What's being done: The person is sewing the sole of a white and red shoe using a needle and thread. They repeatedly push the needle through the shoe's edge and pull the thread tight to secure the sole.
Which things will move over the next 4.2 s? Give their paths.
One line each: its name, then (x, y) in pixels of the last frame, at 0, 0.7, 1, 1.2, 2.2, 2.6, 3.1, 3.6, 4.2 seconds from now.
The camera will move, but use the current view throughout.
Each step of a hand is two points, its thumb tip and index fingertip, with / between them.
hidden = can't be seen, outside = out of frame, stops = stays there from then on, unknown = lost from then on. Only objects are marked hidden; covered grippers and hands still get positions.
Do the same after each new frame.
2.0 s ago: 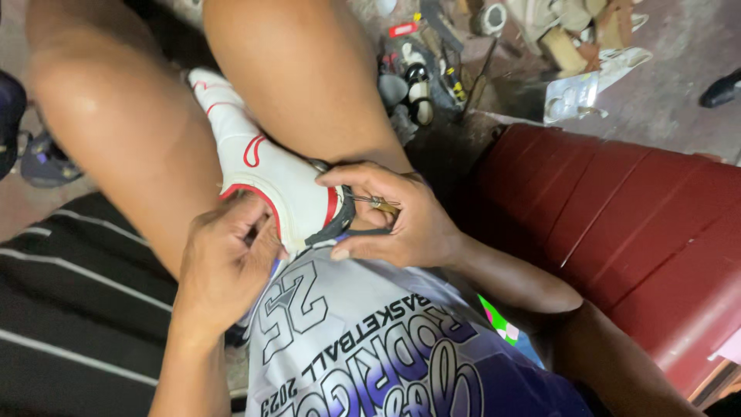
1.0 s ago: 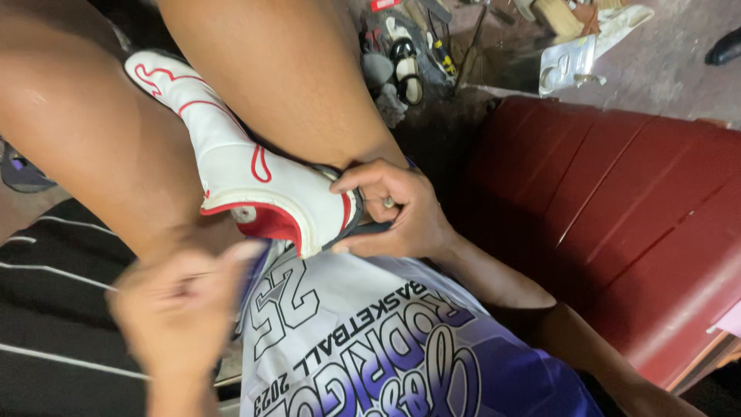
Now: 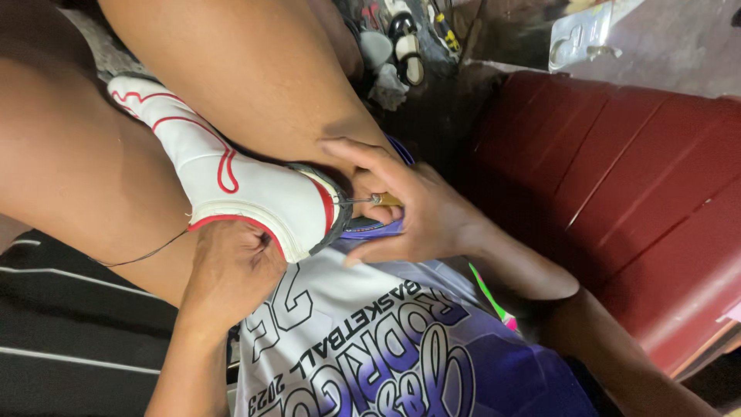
white and red shoe: (232, 180) (229, 184) (231, 183) (232, 178) (233, 182) (236, 188) (230, 182) (222, 183) (207, 175)
wooden-handled sewing awl: (380, 200) (360, 196) (383, 188) (392, 201) (416, 148) (391, 178) (383, 148) (396, 218) (356, 258)
black sewing thread: (148, 251) (149, 255) (145, 254) (152, 256) (359, 202) (355, 218) (350, 206) (332, 205) (305, 249)
left hand: (298, 232)/(285, 233) (291, 241)/(294, 230) (277, 242)/(274, 248) (277, 246)/(257, 260) (298, 248)/(296, 237) (299, 245)/(303, 233) (285, 260)/(280, 210) (242, 254)/(243, 201) (243, 265)/(238, 203)
right hand: (355, 264)/(333, 148) (348, 184)/(319, 192) (365, 201)/(365, 198) (377, 217)/(376, 207) (404, 161)/(418, 186) (371, 186)/(395, 204) (370, 152)/(382, 182) (373, 217)/(351, 206) (359, 258)/(312, 250)

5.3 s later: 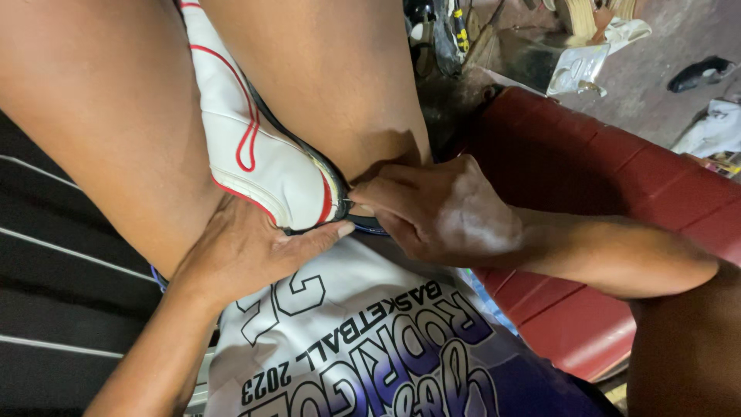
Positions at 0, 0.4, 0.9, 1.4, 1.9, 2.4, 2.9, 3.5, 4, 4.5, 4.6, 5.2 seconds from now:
white and red shoe: (257, 141) (253, 149) (277, 127) (284, 119) (289, 101) (274, 116) (255, 125) (263, 132) (262, 138) (287, 130) (300, 113) (326, 105)
wooden-handled sewing awl: (357, 202) (346, 203) (433, 173) (426, 172) (404, 176) (391, 191) (364, 185) (374, 183) (421, 160) (419, 186) (415, 188) (390, 203)
black sewing thread: hidden hidden (173, 191) (262, 192) (329, 193) (380, 194) (378, 191) (374, 187) (390, 174) (406, 197) (405, 197) (293, 205)
left hand: (341, 236)/(329, 205) (342, 231)/(328, 202) (162, 239)/(163, 261) (328, 207)/(322, 197) (264, 178)/(285, 190) (289, 204)/(294, 220) (299, 198)/(299, 211) (293, 204)/(307, 202) (251, 208)/(265, 203) (392, 214)/(384, 187) (375, 199)/(374, 179) (216, 211)/(228, 174)
right hand: (377, 205)/(358, 190) (350, 199)/(361, 197) (415, 184)/(417, 178) (410, 178)/(413, 175) (416, 186)/(397, 179) (406, 202)/(387, 183) (390, 190)/(380, 183) (368, 198)/(410, 186) (416, 171)/(481, 159) (396, 215)/(435, 190) (393, 253)/(421, 202) (361, 199)/(343, 166)

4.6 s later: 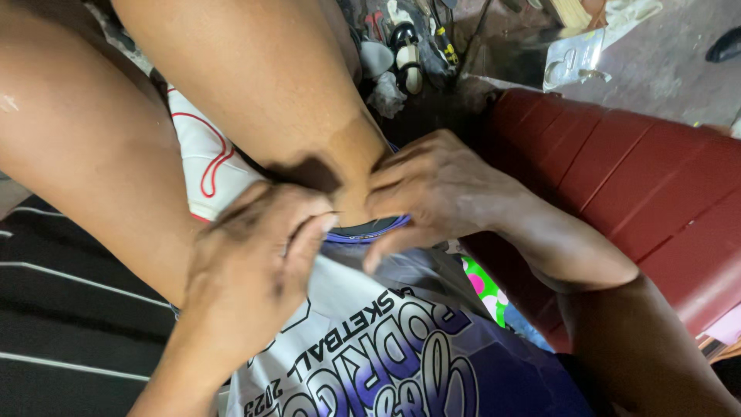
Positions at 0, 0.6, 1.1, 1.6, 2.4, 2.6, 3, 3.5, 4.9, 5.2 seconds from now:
white and red shoe: (218, 168) (231, 159) (231, 159) (231, 159) (231, 159) (231, 159) (231, 159) (231, 159) (271, 167) (252, 157)
wooden-handled sewing awl: (378, 201) (352, 219) (346, 243) (360, 194) (331, 210) (347, 209) (367, 202) (329, 193) (387, 201) (383, 194)
black sewing thread: (350, 212) (241, 238) (229, 230) (251, 220) (240, 208) (247, 214) (326, 233) (315, 210) (369, 195) (365, 194)
left hand: (327, 219)/(322, 203) (194, 251)/(201, 221) (182, 242)/(197, 215) (218, 241)/(239, 187) (211, 215)/(221, 184) (215, 220)/(227, 181) (327, 255)/(322, 170) (340, 264)/(275, 113) (284, 227)/(271, 218) (276, 230)/(258, 236)
right hand: (370, 263)/(391, 212) (327, 220)/(301, 196) (318, 246)/(316, 230) (358, 226)/(363, 232) (326, 222)/(327, 211) (337, 237)/(333, 232) (365, 239)/(365, 238) (335, 194)/(350, 190) (339, 263)/(331, 177) (335, 250)/(330, 174)

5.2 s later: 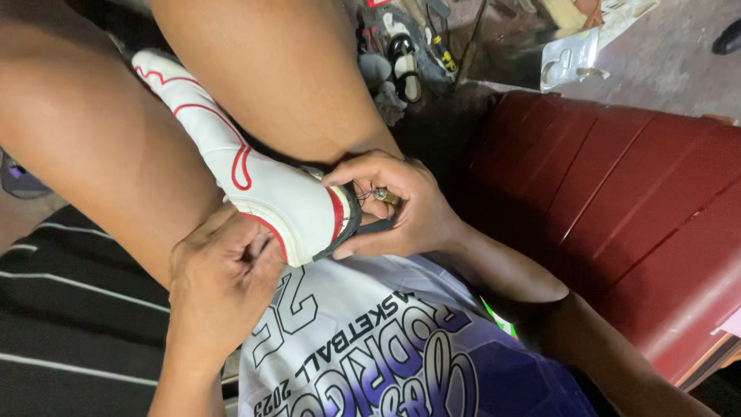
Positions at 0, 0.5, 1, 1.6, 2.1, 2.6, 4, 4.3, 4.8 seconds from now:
white and red shoe: (249, 168) (231, 173) (230, 176) (239, 173) (236, 169) (230, 170) (232, 175) (225, 177) (226, 181)
wooden-handled sewing awl: (383, 196) (371, 204) (374, 198) (370, 214) (389, 211) (411, 209) (367, 175) (446, 121) (350, 258)
black sewing thread: (366, 197) (358, 207) (182, 251) (174, 252) (173, 253) (166, 251) (168, 253) (157, 252) (157, 259)
left hand: (279, 236)/(261, 242) (266, 257)/(247, 249) (113, 286)/(118, 289) (294, 238)/(293, 221) (296, 246)/(287, 221) (265, 245)/(260, 258) (282, 261)/(280, 223) (279, 253)/(268, 217) (258, 266)/(253, 220)
right hand: (338, 253)/(329, 178) (332, 261)/(317, 191) (339, 257)/(319, 186) (343, 273)/(303, 181) (350, 213)/(329, 206) (405, 222)/(411, 224) (352, 196)/(369, 214) (428, 147)/(417, 159) (374, 257)/(343, 249)

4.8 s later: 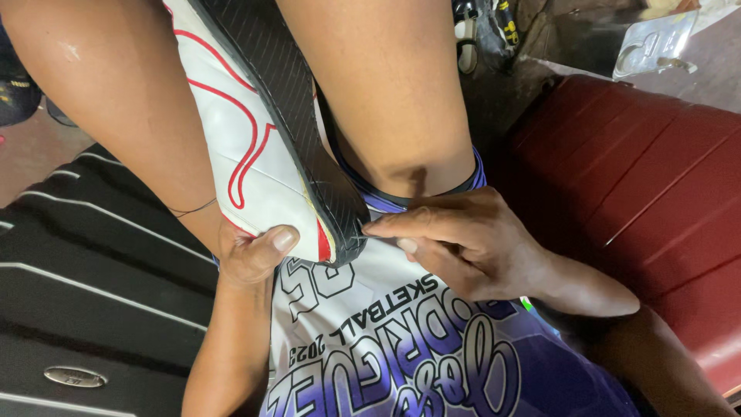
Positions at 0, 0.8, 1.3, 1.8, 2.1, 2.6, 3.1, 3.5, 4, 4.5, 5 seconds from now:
white and red shoe: (266, 139) (266, 136) (268, 139) (300, 165) (304, 170) (305, 175) (310, 160) (318, 156) (319, 144) (308, 171) (300, 172)
wooden-handled sewing awl: (388, 237) (378, 213) (370, 208) (413, 235) (395, 225) (387, 230) (426, 202) (438, 191) (434, 185) (395, 225) (386, 224)
black sewing thread: (193, 210) (193, 210) (193, 210) (193, 210) (193, 210) (193, 210) (193, 210) (193, 210) (154, 243) (213, 229) (207, 228)
left hand: (286, 234)/(284, 186) (358, 261)/(331, 207) (365, 239)/(339, 212) (383, 285)/(359, 239) (379, 269)/(351, 230) (379, 272)/(357, 241) (288, 264)/(292, 252) (308, 277)/(280, 237) (245, 278)/(257, 278) (326, 236)/(315, 252) (332, 241)/(347, 235)
right hand: (412, 239)/(382, 227) (415, 218)/(384, 202) (396, 201)/(370, 196) (435, 235)/(399, 228) (433, 228)/(403, 213) (395, 232)/(390, 226) (416, 216)/(419, 212) (424, 205)/(426, 203) (434, 192)/(426, 195) (409, 224)/(394, 215) (408, 224)/(392, 213)

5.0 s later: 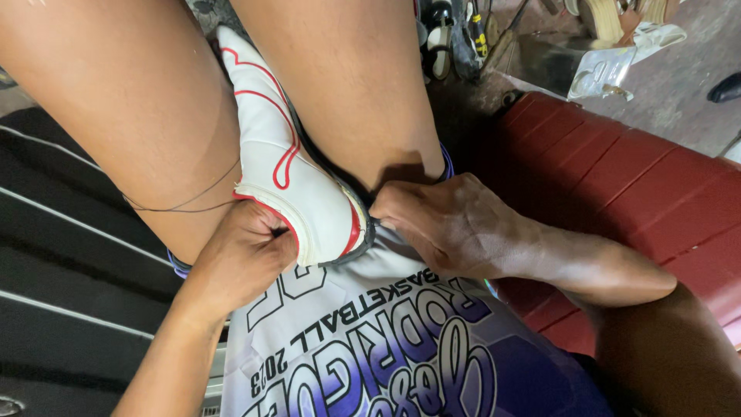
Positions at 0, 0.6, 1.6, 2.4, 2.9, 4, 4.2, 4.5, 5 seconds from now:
white and red shoe: (287, 160) (288, 159) (300, 125) (305, 150) stops
wooden-handled sewing awl: (374, 220) (381, 212) (415, 200) (376, 206) (372, 219) (352, 256) (347, 270) (382, 235) (397, 231)
black sewing thread: (185, 205) (179, 210) (186, 194) (303, 189) (281, 206) (228, 247) (244, 247) (293, 243) (360, 255)
left hand: (313, 235)/(329, 230) (311, 238)/(323, 235) (394, 228)/(388, 199) (305, 185)/(306, 139) (249, 207)/(247, 152) (132, 255)/(143, 213) (164, 261)/(172, 218) (236, 254)/(245, 216) (358, 275)/(370, 190)
right hand: (395, 222)/(382, 209) (384, 222)/(398, 210) (412, 216)/(430, 195) (366, 214)/(371, 209) (364, 232)/(351, 204) (337, 278)/(324, 243) (342, 274)/(334, 252) (368, 261)/(373, 250) (393, 265)/(390, 262)

